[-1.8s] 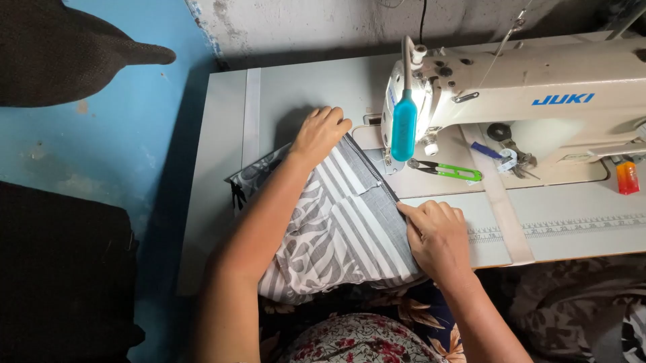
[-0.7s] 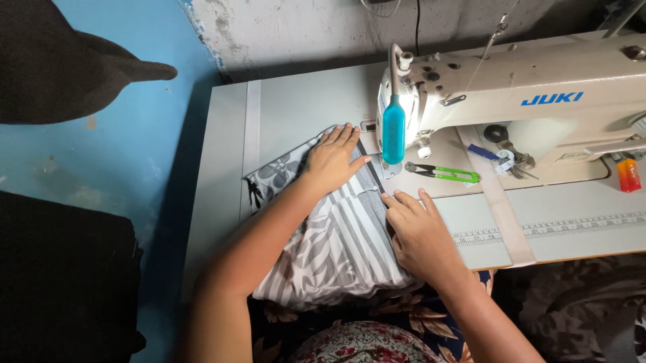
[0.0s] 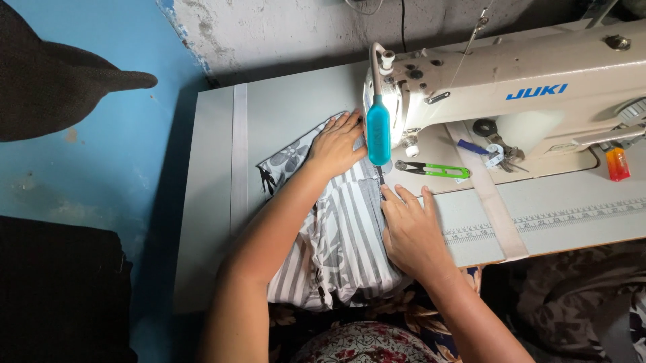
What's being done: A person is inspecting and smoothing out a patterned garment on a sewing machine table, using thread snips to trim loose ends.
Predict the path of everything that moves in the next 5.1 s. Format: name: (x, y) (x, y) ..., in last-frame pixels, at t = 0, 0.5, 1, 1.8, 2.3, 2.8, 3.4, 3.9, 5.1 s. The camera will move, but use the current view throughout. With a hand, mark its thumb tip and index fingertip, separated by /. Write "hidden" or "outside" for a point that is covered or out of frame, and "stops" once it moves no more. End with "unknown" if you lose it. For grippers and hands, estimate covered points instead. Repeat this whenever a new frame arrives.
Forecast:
black, white and grey patterned garment: (335, 224) (337, 223) (334, 225) (330, 230) (331, 227) (331, 228) (329, 222) (327, 218) (324, 212)
left hand: (371, 147)/(367, 123) (370, 143)/(366, 120) (359, 264)/(351, 205) (330, 265)/(337, 225) (329, 250)/(332, 235) (332, 253)/(338, 228) (331, 255)/(338, 241) (333, 258)/(340, 240) (336, 254)/(342, 217)
right hand: (392, 222)/(383, 207) (392, 221)/(386, 208) (398, 209)/(403, 210) (396, 229)/(400, 222) (396, 229)/(398, 222) (397, 227)/(398, 220) stops

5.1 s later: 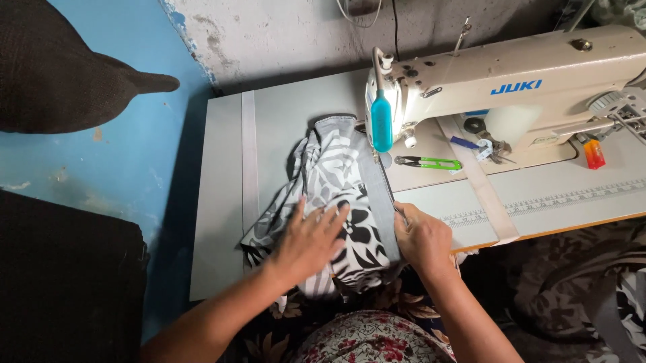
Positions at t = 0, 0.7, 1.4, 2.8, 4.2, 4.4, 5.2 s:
black, white and grey patterned garment: (333, 204) (338, 201) (341, 200) (342, 191) (335, 184) (335, 181) (327, 182)
left hand: (346, 242)/(351, 206) (345, 230)/(355, 218) (343, 229)/(338, 191) (343, 209)/(326, 174) (333, 196)/(320, 162) (325, 184)/(310, 157) (264, 188)/(271, 176)
right hand: (398, 217)/(398, 208) (398, 217)/(397, 209) (399, 216)/(399, 209) (397, 219)/(395, 210) (401, 219)/(400, 211) (401, 218)/(398, 211) (415, 230)/(403, 225)

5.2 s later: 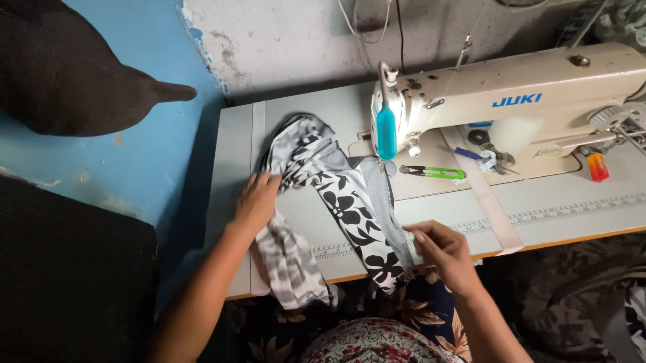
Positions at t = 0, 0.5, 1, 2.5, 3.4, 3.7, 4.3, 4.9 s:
black, white and grey patterned garment: (331, 187) (317, 228) (339, 229) (338, 218) (333, 212) stops
green thread snips: (435, 172) (435, 172) (435, 172) (435, 172) (407, 216) (410, 217) (409, 216) (402, 214)
left hand: (271, 192)/(278, 180) (298, 342)/(296, 329) (379, 277)/(381, 235) (378, 227)/(379, 212) (378, 234)/(381, 215) (378, 235)/(382, 216) (378, 236)/(382, 218) (382, 238)/(383, 222)
right hand: (416, 234)/(405, 229) (418, 277)/(417, 256) (407, 300)/(395, 295) (384, 291)/(377, 280) (399, 222)/(407, 211) (401, 222)/(408, 211) (400, 221)/(406, 211) (397, 222)/(402, 213)

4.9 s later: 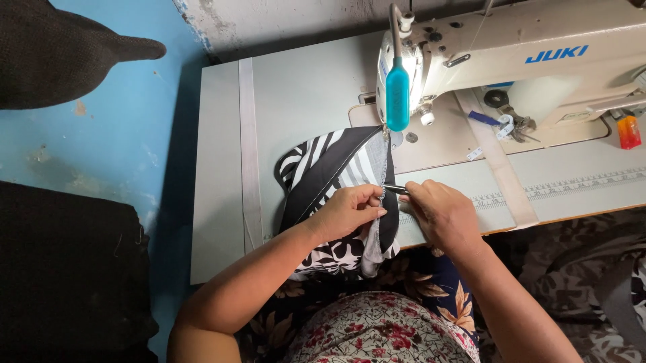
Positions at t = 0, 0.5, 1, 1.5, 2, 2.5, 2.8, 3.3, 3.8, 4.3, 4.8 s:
black, white and grey patterned garment: (335, 190) (337, 187) (338, 198) (361, 224) (360, 218) (343, 196) (343, 196) (341, 195) (344, 193) (342, 190) (340, 186)
green thread snips: (408, 192) (465, 159) (479, 162) stops
left hand: (385, 216)/(386, 199) (374, 214)/(392, 209) (382, 224)/(395, 208) (387, 243)/(390, 188) (370, 259)/(386, 200) (373, 248)/(381, 207) (374, 261)/(367, 221) (361, 237)/(362, 217) (352, 230)/(360, 207) (341, 214)/(356, 198) (340, 210)/(352, 200)
right hand: (402, 201)/(408, 191) (459, 168)/(470, 145) (383, 301)/(378, 296) (435, 339)/(434, 345) (436, 298)/(433, 294) (398, 180)/(404, 183) (401, 201)/(406, 192) stops

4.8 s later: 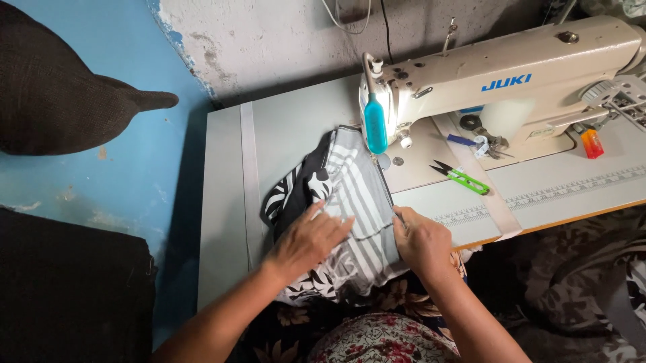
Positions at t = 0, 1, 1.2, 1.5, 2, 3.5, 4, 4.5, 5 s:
black, white and grey patterned garment: (338, 210) (343, 220) (347, 227) (342, 218) (336, 215) (339, 211) (340, 208) stops
left hand: (340, 232)/(350, 221) (329, 232)/(331, 202) (323, 233)/(331, 204) (324, 234)/(333, 206) (325, 235)/(336, 217) (325, 225)/(331, 212) (330, 229)/(330, 202) (331, 231)/(323, 190) (332, 229)/(324, 190)
right hand: (397, 221)/(396, 212) (437, 252)/(413, 244) (453, 313)/(452, 324) (427, 249)/(428, 248) (391, 212)/(397, 205) (397, 218)/(394, 207) stops

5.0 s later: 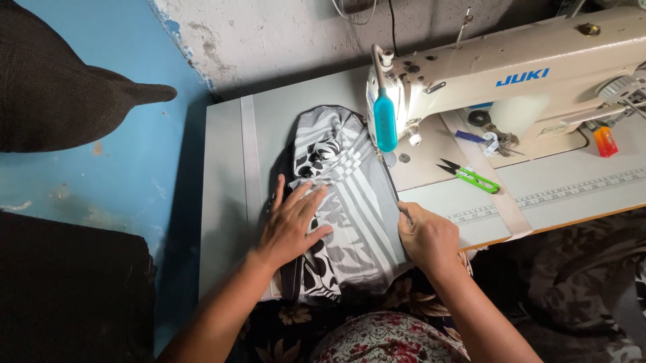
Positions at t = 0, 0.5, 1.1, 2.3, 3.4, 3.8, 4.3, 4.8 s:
black, white and grey patterned garment: (341, 204) (342, 205) (356, 217) (362, 235) (358, 241) (352, 235) (351, 234) (354, 228)
left hand: (336, 228)/(328, 188) (340, 239)/(334, 193) (296, 203)/(325, 191) (372, 291)/(365, 256) (340, 245)/(350, 225) (342, 251)/(349, 229) (340, 249)/(348, 229) (352, 277)/(351, 236)
right hand: (406, 216)/(403, 209) (399, 205)/(403, 206) (451, 316)/(447, 316) (408, 289)/(402, 282) (448, 312)/(459, 315) (410, 214)/(414, 204) (396, 194)/(399, 185) (401, 216)/(403, 207)

